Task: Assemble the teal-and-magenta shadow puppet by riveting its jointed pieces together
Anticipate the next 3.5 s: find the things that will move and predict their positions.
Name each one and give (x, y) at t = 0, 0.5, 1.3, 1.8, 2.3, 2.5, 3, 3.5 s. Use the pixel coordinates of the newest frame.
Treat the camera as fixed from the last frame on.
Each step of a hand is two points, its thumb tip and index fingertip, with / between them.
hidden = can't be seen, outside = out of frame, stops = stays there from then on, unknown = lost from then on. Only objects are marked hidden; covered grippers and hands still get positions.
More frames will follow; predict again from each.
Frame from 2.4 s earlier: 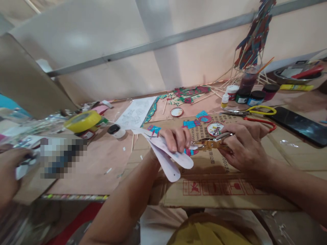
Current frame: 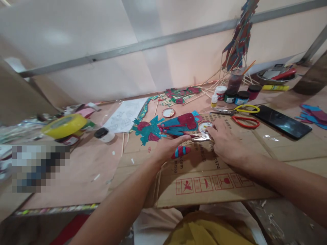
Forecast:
teal-and-magenta shadow puppet body: (166, 127) (162, 126) (150, 119) (125, 110) (103, 110) (107, 113) (131, 112) (121, 112)
metal rivet pliers: (201, 137) (200, 136) (209, 131) (209, 129) (213, 125) (211, 126) (208, 129) (206, 128)
left hand: (191, 136)/(187, 136) (190, 133)/(187, 133) (171, 116)/(174, 125) (136, 101)/(145, 111) (112, 103)/(120, 106) (119, 103)/(123, 108) (146, 107)/(147, 113) (134, 105)/(135, 112)
right hand: (215, 137)/(206, 135) (215, 139)/(203, 132) (215, 137)/(216, 133) (201, 137)/(210, 141) (203, 135)/(209, 142) (204, 137)/(211, 145) (202, 140)/(206, 150) (202, 138)/(207, 149)

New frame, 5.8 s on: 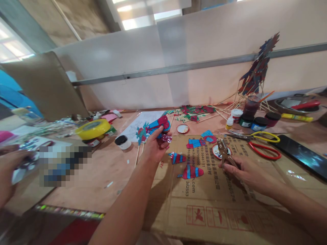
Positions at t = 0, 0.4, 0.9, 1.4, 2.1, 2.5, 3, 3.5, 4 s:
teal-and-magenta shadow puppet body: (153, 127) (155, 128) (156, 128) (161, 129) (166, 132) (168, 133) (178, 140) (178, 143) (178, 145)
left hand: (164, 128)/(164, 131) (164, 129)/(165, 130) (168, 130)/(164, 132) (175, 131)/(172, 136) (178, 134)/(176, 138) (183, 135)/(181, 140) (198, 146)/(193, 150) (199, 149)/(198, 152) (201, 151)/(200, 153)

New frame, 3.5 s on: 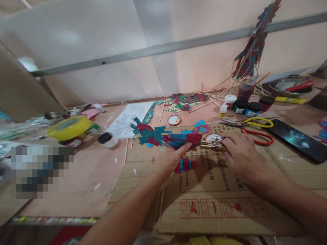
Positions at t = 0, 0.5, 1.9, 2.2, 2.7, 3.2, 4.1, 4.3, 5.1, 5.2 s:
teal-and-magenta shadow puppet body: (168, 137) (168, 139) (161, 165) (163, 163) (167, 137) (173, 135) (173, 134) (172, 134) (173, 142) (173, 143)
metal rivet pliers: (214, 144) (213, 146) (217, 156) (216, 154) (215, 153) (210, 154) (213, 155) (213, 153) (216, 154) (217, 156)
left hand: (191, 142)/(191, 145) (194, 144)/(193, 146) (188, 165)/(190, 162) (186, 160)/(193, 159) (194, 146)/(194, 151) (195, 146)/(193, 151) (198, 148)/(195, 150) (197, 147)/(195, 147) (204, 160)/(197, 154) (206, 165)/(198, 156)
right hand: (225, 148)/(220, 146) (224, 150)/(218, 146) (225, 152)/(218, 142) (224, 151)/(216, 142) (214, 158)/(213, 161) (208, 165)/(217, 172) (208, 163)/(210, 167) (209, 158)/(211, 160) (228, 160)/(215, 148) (229, 161)/(214, 147)

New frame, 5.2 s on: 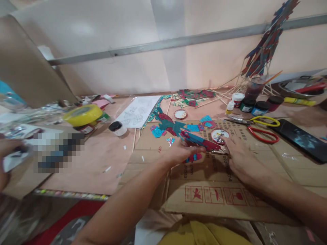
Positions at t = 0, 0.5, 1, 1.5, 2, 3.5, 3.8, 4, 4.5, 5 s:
teal-and-magenta shadow puppet body: (182, 133) (173, 122) (148, 110) (152, 111) (158, 113) (158, 114) (158, 118) (154, 121) (153, 125) (155, 131)
metal rivet pliers: (221, 150) (221, 143) (229, 139) (235, 117) (207, 116) (210, 118) (212, 123) (212, 124) (212, 126) (211, 127)
flared blue-and-magenta puppet piece: (207, 122) (207, 122) (207, 122) (207, 122) (207, 122) (188, 116) (192, 120) (192, 121) (191, 123) (185, 124)
left hand: (212, 154)/(205, 147) (194, 131)/(189, 133) (169, 116)/(164, 119) (168, 113)/(166, 116) (176, 117)/(172, 120) (179, 119)/(170, 129) (181, 122)/(175, 125) (180, 123)/(175, 126) (183, 125)/(180, 124) (182, 127)/(180, 128)
right hand: (232, 156)/(219, 142) (232, 150)/(218, 134) (231, 144)/(221, 140) (226, 123)/(222, 122) (205, 126)/(211, 120) (213, 123)/(213, 120) (224, 122)/(220, 113) (225, 121)/(222, 111) (225, 123)/(219, 111) (226, 122)/(220, 108)

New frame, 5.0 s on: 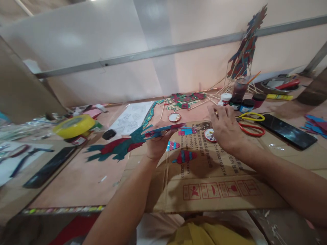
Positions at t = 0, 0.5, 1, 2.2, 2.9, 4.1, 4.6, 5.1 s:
teal-and-magenta shadow puppet body: (149, 135) (157, 156) (154, 134) (161, 119) (161, 119) (145, 142) (146, 145) (146, 135)
metal rivet pliers: (203, 126) (210, 125) (204, 127) (200, 136) (201, 135) (203, 132) (205, 130) (202, 132)
flared blue-and-magenta puppet piece: (179, 126) (191, 134) (189, 130) (186, 130) (186, 129) (186, 138) (187, 137) (187, 132)
left hand: (175, 129)/(173, 130) (177, 143)/(180, 140) (178, 132)/(176, 132) (178, 128)/(167, 133) (177, 123)/(169, 128) (168, 139)/(171, 139) (172, 142)/(174, 142) (174, 135)/(172, 141)
right hand: (216, 120)/(209, 108) (220, 116)/(210, 106) (211, 127)/(207, 127) (194, 144)/(206, 151) (197, 140)/(205, 146) (208, 125)/(206, 124) (209, 123)/(206, 121) (208, 129)/(205, 131)

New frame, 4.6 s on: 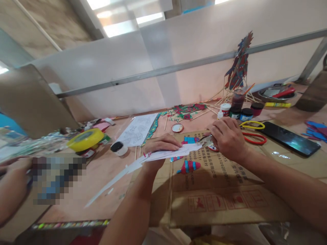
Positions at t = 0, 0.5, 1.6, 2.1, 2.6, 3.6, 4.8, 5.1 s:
teal-and-magenta shadow puppet body: (152, 156) (152, 146) (168, 135) (162, 140) (165, 135) (166, 135) (168, 136) (173, 135)
metal rivet pliers: (206, 140) (205, 142) (201, 144) (200, 144) (199, 148) (197, 156) (210, 172) (210, 172)
flared blue-and-magenta puppet piece: (190, 147) (190, 142) (190, 141) (186, 142) (187, 143) (188, 149) (202, 149) (213, 173)
left hand: (175, 152)/(178, 152) (178, 145)/(176, 151) (186, 140)/(186, 145) (184, 143)/(182, 146) (183, 140)/(183, 145) (184, 148)/(179, 149) (182, 134)/(176, 139) (187, 139)/(182, 140)
right hand: (210, 133)/(207, 131) (209, 138)/(207, 140) (213, 147)/(204, 135) (211, 147)/(203, 134) unknown

